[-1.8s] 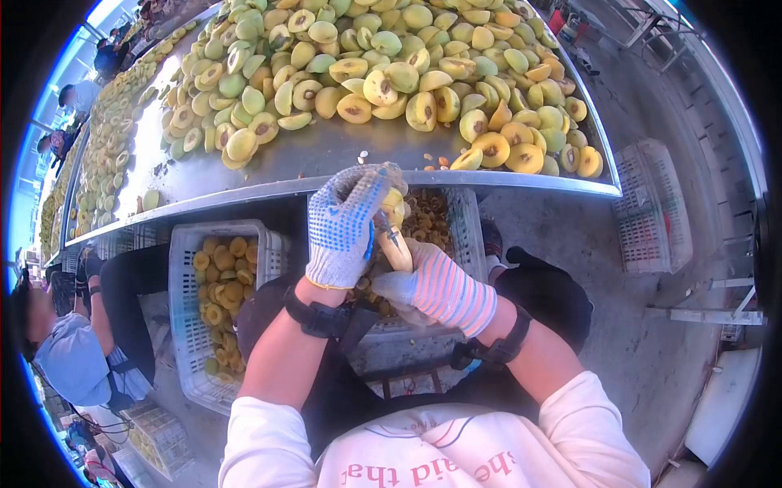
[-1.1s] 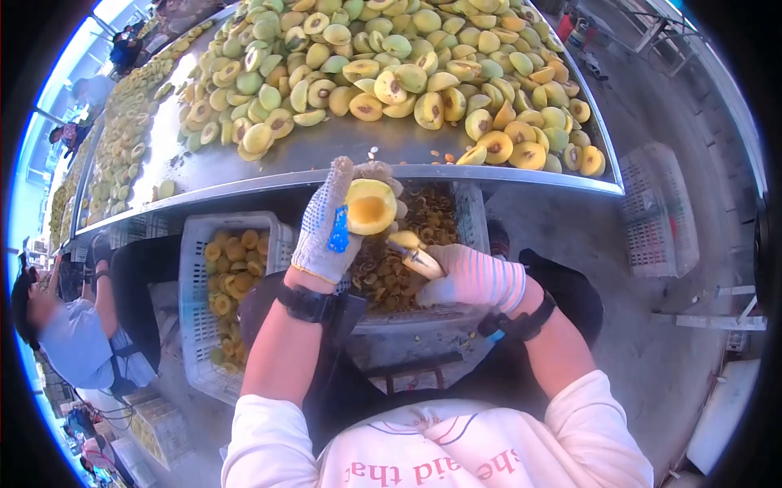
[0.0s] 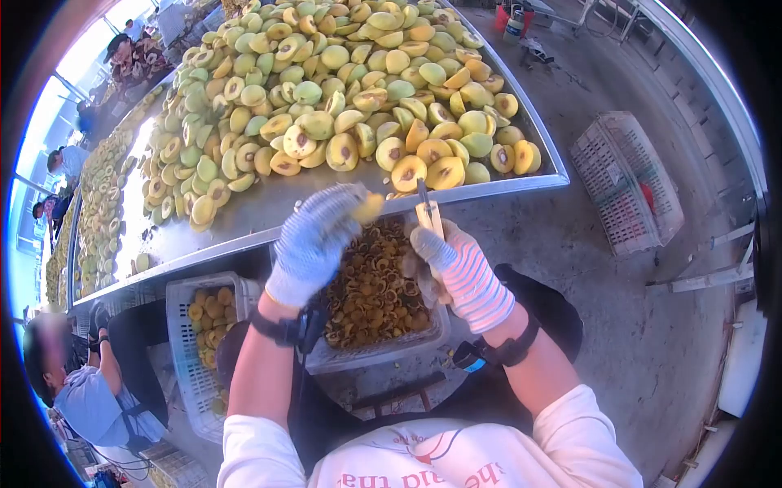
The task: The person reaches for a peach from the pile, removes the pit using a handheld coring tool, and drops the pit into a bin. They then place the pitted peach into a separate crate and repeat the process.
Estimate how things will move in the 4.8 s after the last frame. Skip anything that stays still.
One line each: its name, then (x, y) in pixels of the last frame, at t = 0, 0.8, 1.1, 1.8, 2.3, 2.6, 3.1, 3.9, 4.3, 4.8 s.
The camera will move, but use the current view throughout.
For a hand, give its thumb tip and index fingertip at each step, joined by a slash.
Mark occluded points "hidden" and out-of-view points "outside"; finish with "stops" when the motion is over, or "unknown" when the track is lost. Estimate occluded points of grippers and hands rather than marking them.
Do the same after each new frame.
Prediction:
wooden-handled coring tool: (429, 217) (299, 285) (277, 307) (367, 312) (407, 296) (417, 243) (303, 288) (305, 284) (307, 286) (291, 294)
yellow-green peach half: (368, 207) (239, 277) (246, 280) hidden hidden hidden hidden hidden hidden hidden
golden peach half: (408, 173) (408, 173) (408, 173) (408, 173) (414, 164) (368, 201) (270, 279) (272, 271) (279, 270) (279, 267)
left hand: (359, 222)/(362, 195) (229, 247)/(253, 235) (232, 250)/(261, 243) (181, 278)/(173, 270) (425, 178)/(407, 155) (357, 215)/(369, 186) (223, 252)/(257, 241) (233, 249)/(251, 238) (237, 255)/(256, 240) (241, 251)/(262, 234)
right hand: (409, 236)/(406, 239) (301, 309)/(311, 283) (266, 338)/(273, 321) (392, 317)/(388, 304) (430, 302)/(431, 293) (408, 270)/(422, 251) (296, 315)/(312, 290) (302, 305)/(315, 284) (296, 313)/(312, 295) (275, 327)/(286, 318)

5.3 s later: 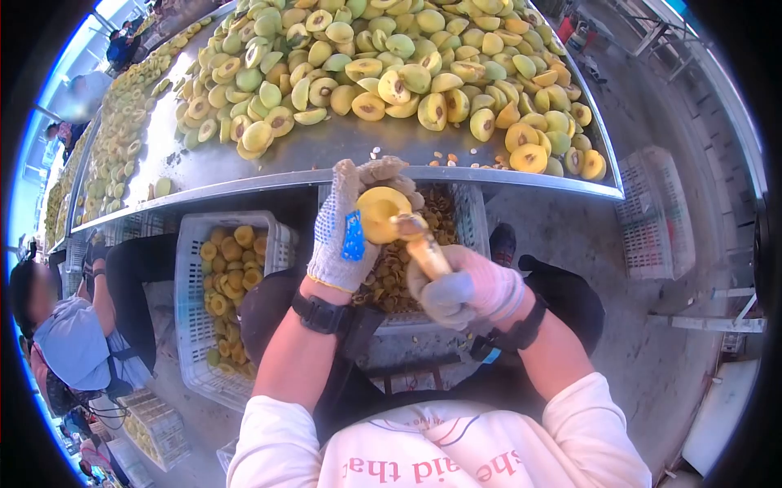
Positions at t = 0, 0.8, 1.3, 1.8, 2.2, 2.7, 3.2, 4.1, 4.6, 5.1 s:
wooden-handled coring tool: (425, 254) (472, 290) (536, 200) (427, 201) (392, 221) (393, 231) (395, 236) (391, 240) (393, 238) (388, 233)
large golden peach half: (528, 160) (526, 136) (479, 182) (395, 212) (355, 205) (370, 211) (372, 220) (368, 222) stops
left hand: (340, 161)/(397, 169) (557, 170)/(526, 140) (489, 209)/(491, 126) (363, 204)/(384, 167) (321, 180)/(354, 166) (344, 181)/(372, 178) (344, 191)/(371, 186) (341, 190)/(367, 187) (342, 193)/(368, 187) (335, 191)/(360, 184)
right hand: (419, 302)/(421, 296) (493, 296)/(491, 291) (516, 215)/(512, 205) (397, 230)/(391, 210) (383, 240)/(404, 226) (392, 259)/(410, 234) (400, 262)/(411, 239) (397, 268)/(408, 242) (393, 263)/(403, 242) (389, 260)/(401, 238)

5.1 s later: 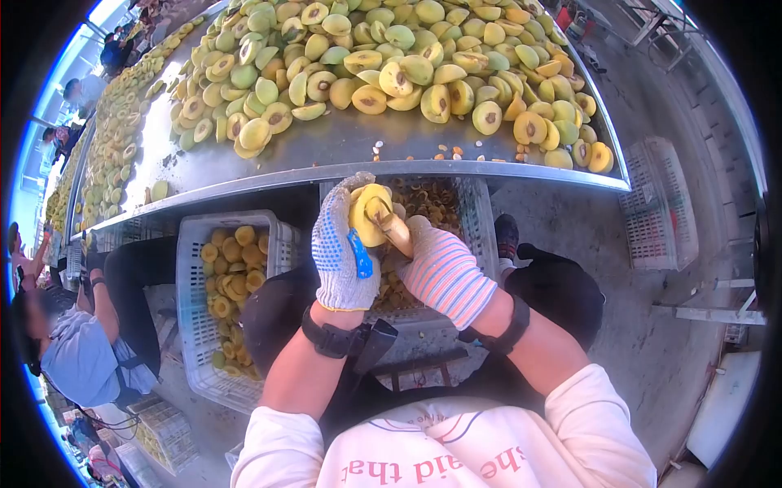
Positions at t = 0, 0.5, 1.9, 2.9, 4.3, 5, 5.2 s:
wooden-handled coring tool: (395, 231) (396, 233) (401, 261) (417, 277) (406, 208) (424, 198) (460, 181)
large golden peach half: (370, 215) (372, 215) (402, 237) (391, 233) (401, 229) (416, 240) (427, 232)
left hand: (339, 189)/(365, 180) (343, 192)/(368, 184) (406, 210)/(406, 203) (374, 188)/(407, 200) (385, 201)/(396, 191) (404, 210)/(414, 200) (411, 212)/(420, 199)
right hand: (396, 259)/(408, 236) (400, 267)/(409, 240) (391, 300)/(400, 299) (421, 322)/(429, 315) (408, 233)/(417, 207) (418, 222)/(421, 201) (432, 217)/(434, 197)

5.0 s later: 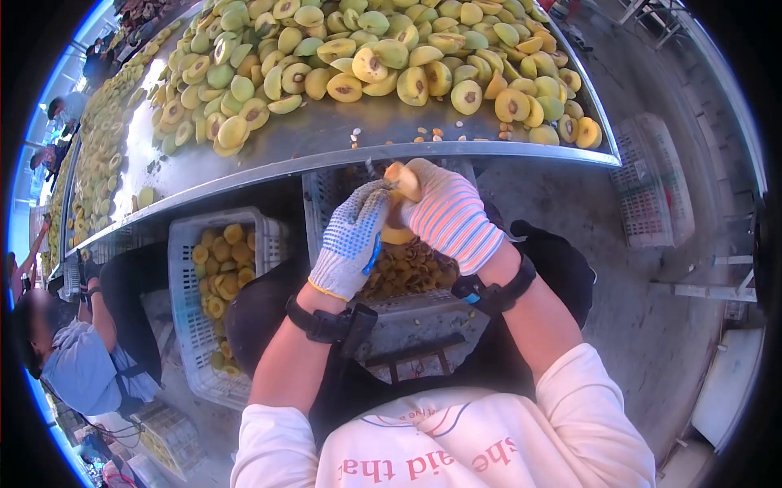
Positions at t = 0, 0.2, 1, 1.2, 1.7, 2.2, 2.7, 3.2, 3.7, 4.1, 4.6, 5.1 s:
wooden-handled coring tool: (402, 182) (438, 162) (434, 172) (420, 183) (381, 198) (358, 205) (368, 203) (374, 211) (373, 216) (412, 231) (429, 237) (397, 200)
large golden peach half: (396, 226) (406, 217) (328, 219) (238, 253) hidden hidden hidden hidden hidden hidden hidden hidden
pale yellow peach half: (232, 132) (232, 132) (232, 132) (232, 132) (231, 127) (284, 164) (348, 181) (361, 173) (371, 181) (312, 202) hidden hidden
pale green peach half: (226, 148) (226, 148) (226, 148) (226, 148) (226, 148) (226, 148) (226, 148) (226, 148) (226, 148) (226, 148) (223, 144) (359, 197)
left hand: (381, 196)/(392, 185) (387, 198)/(397, 183) (295, 205)/(313, 182) (204, 253)/(216, 221) (237, 133)/(216, 111) (250, 139)/(284, 129) (309, 148)/(338, 142) (344, 152)/(343, 138) (346, 134)/(377, 147) (276, 157)/(323, 165) (236, 149)/(219, 137) (357, 222)/(364, 158)
right hand: (397, 207)/(399, 186) (409, 201)/(412, 181) (410, 203)/(420, 189) (401, 216)/(412, 196) (375, 227)/(387, 199) (347, 237)/(365, 211) (349, 232)/(370, 213) (353, 239)/(369, 220) (362, 260)/(364, 257) (424, 255)/(427, 239) (440, 255)/(447, 240) (378, 233)/(392, 206)

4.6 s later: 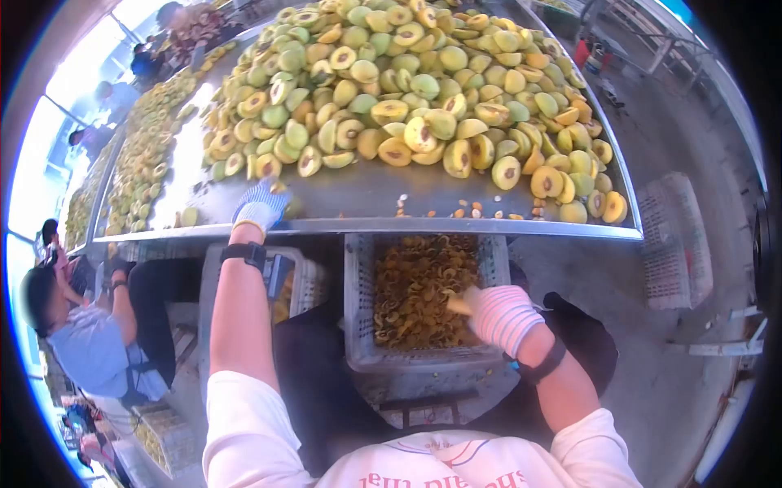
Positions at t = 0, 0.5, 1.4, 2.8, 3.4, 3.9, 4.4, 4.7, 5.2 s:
wooden-handled coring tool: (459, 305) (438, 277) (418, 286) (439, 323) (511, 256) (496, 160) (510, 172) (418, 220) (417, 270)
pale green peach half: (276, 188) (408, 276) (399, 268) (410, 268) hidden hidden hidden hidden hidden
yellow-green peach half: (506, 172) (506, 172) (506, 172) (506, 172) (506, 172) (506, 172) (518, 202) (406, 220) (393, 241)
left hand: (288, 195)/(271, 178) (403, 296)/(416, 243) (386, 228)/(405, 225) (363, 213)/(422, 236) (253, 252)/(264, 240) (397, 228)/(412, 228) (383, 235)/(400, 236) (381, 225)/(394, 199) (361, 216)/(393, 205)
right hand: (467, 322)/(475, 308) (418, 305)/(432, 281) (413, 313)/(429, 291) (441, 366)/(440, 362) (504, 282)/(518, 260) (500, 177)/(508, 160) (514, 199)/(525, 184) (389, 240)/(405, 214) (401, 294)/(425, 271)

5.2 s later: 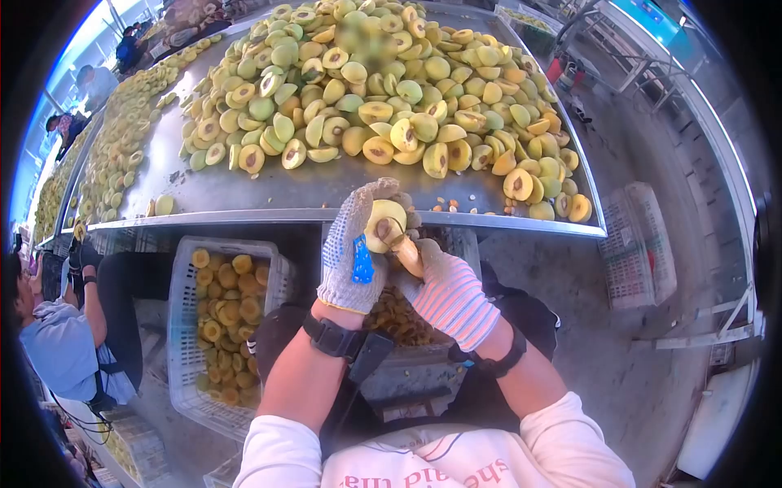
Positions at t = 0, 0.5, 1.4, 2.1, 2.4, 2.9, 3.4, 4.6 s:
wooden-handled coring tool: (407, 254) (402, 266) (413, 297) (429, 312) (447, 285) (394, 129) (370, 226) (398, 249)
yellow-green peach half: (385, 226) (395, 232) (415, 264) (341, 268) hidden hidden hidden hidden
yellow peach half with dark pit: (435, 160) (435, 160) (435, 160) (435, 160) (435, 160) (400, 187) (358, 220) (374, 225)
left hand: (363, 197)/(391, 190) (379, 206)/(393, 203) (420, 235)/(432, 239) (306, 223)/(353, 243) (212, 262)/(203, 247) (364, 204)/(370, 194) (317, 195)/(355, 189) (342, 190)/(382, 189)
right hand: (392, 276)/(414, 255) (395, 287)/(407, 265) (400, 331)/(410, 335) (445, 333)/(451, 321) (466, 299)/(469, 284) (399, 144)/(407, 135) (357, 256)/(375, 223) (385, 272)/(388, 270)

